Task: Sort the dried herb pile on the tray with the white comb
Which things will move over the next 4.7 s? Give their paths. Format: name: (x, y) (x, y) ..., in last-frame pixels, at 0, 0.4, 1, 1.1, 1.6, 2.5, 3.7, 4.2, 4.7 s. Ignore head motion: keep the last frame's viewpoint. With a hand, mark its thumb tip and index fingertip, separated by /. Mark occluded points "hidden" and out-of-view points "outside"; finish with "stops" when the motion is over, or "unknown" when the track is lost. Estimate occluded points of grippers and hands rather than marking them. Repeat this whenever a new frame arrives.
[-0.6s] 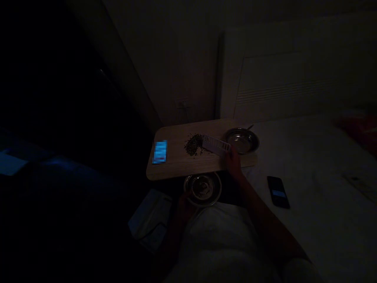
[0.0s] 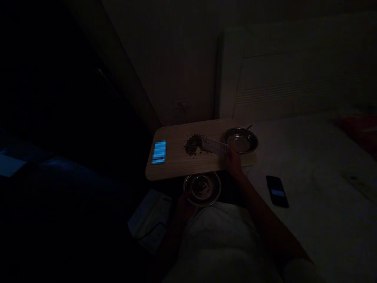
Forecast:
white slotted comb: (215, 147) (214, 147) (215, 149) (215, 149) (216, 152) (214, 156) (212, 158) stops
right hand: (225, 152)/(223, 146) (225, 152)/(223, 146) (225, 153)/(223, 147) (225, 153)/(223, 148) (226, 155)/(225, 151) (225, 159)/(223, 155) (224, 162)/(222, 157) stops

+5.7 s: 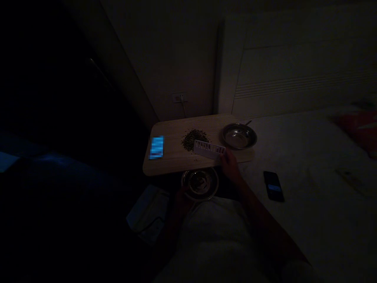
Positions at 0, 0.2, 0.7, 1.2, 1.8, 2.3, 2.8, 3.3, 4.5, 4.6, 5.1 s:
white slotted comb: (209, 150) (208, 149) (210, 155) (208, 159) (207, 158) (204, 157) (223, 141) (216, 137) (208, 140) (209, 141) (210, 147)
right hand: (220, 154)/(218, 149) (217, 153)/(216, 147) (221, 157)/(219, 153) (220, 160)/(219, 155) (218, 160)/(217, 154) (215, 158)/(214, 153) (229, 147)/(231, 142) (223, 142)/(223, 136) (218, 142)/(218, 136) (217, 143)/(218, 137) (220, 148)/(220, 142)

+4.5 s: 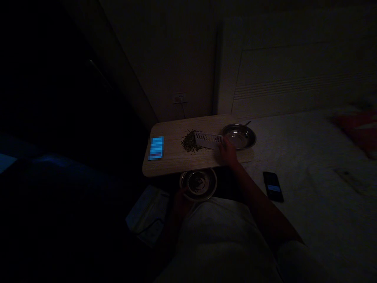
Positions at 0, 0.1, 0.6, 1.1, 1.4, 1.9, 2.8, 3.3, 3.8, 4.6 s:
white slotted comb: (209, 141) (209, 142) (210, 147) (214, 147) (215, 148) (214, 148) (210, 153) (208, 156) (208, 159) (214, 149)
right hand: (218, 143)/(218, 137) (217, 144)/(218, 138) (220, 148)/(220, 142) (223, 149)/(223, 144) (224, 150)/(224, 145) (223, 151)/(223, 147) (219, 155)/(219, 151) (218, 158)/(218, 155) (218, 160)/(218, 157) (224, 153)/(224, 149)

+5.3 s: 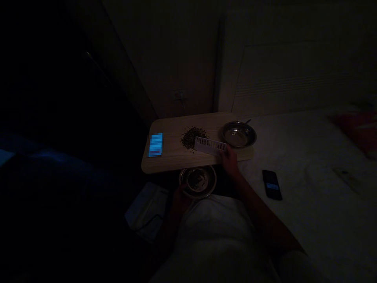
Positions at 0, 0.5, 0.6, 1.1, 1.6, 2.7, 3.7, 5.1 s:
white slotted comb: (210, 146) (210, 146) (209, 146) (210, 148) (211, 150) (206, 159) (208, 150) hidden
right hand: (219, 150)/(220, 145) (219, 149)/(219, 145) (218, 150)/(219, 145) (219, 150)/(219, 146) (220, 152)/(220, 148) (217, 158)/(217, 154) (217, 152)/(216, 148) unknown

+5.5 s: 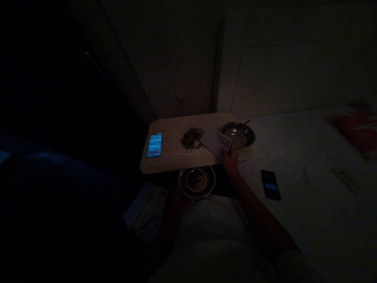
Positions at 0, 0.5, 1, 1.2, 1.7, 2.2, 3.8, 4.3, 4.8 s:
white slotted comb: (216, 142) (201, 146) (210, 140) (210, 137) (207, 137) (207, 137) (213, 144) stops
right hand: (222, 148)/(224, 141) (209, 152)/(209, 146) (217, 144)/(219, 138) (217, 142)/(218, 135) (215, 140)/(216, 135) (214, 139)/(214, 134) (222, 148)/(223, 143) (221, 150)/(222, 145) (220, 149)/(220, 145)

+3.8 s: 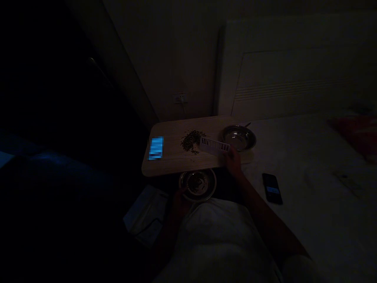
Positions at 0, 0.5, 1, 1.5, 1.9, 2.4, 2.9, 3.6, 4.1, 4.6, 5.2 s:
white slotted comb: (214, 147) (214, 148) (212, 148) (211, 151) (210, 150) (213, 152) (214, 152) (216, 151) (211, 152) (204, 152) (202, 159)
right hand: (224, 151)/(224, 146) (223, 152)/(223, 148) (222, 152)/(221, 148) (221, 154)/(220, 150) (220, 153)/(219, 150) (223, 155)/(222, 151) (223, 156)/(223, 152) (224, 155)/(224, 152) (221, 155)/(220, 151) (214, 155)/(213, 152) (212, 159)/(212, 157)

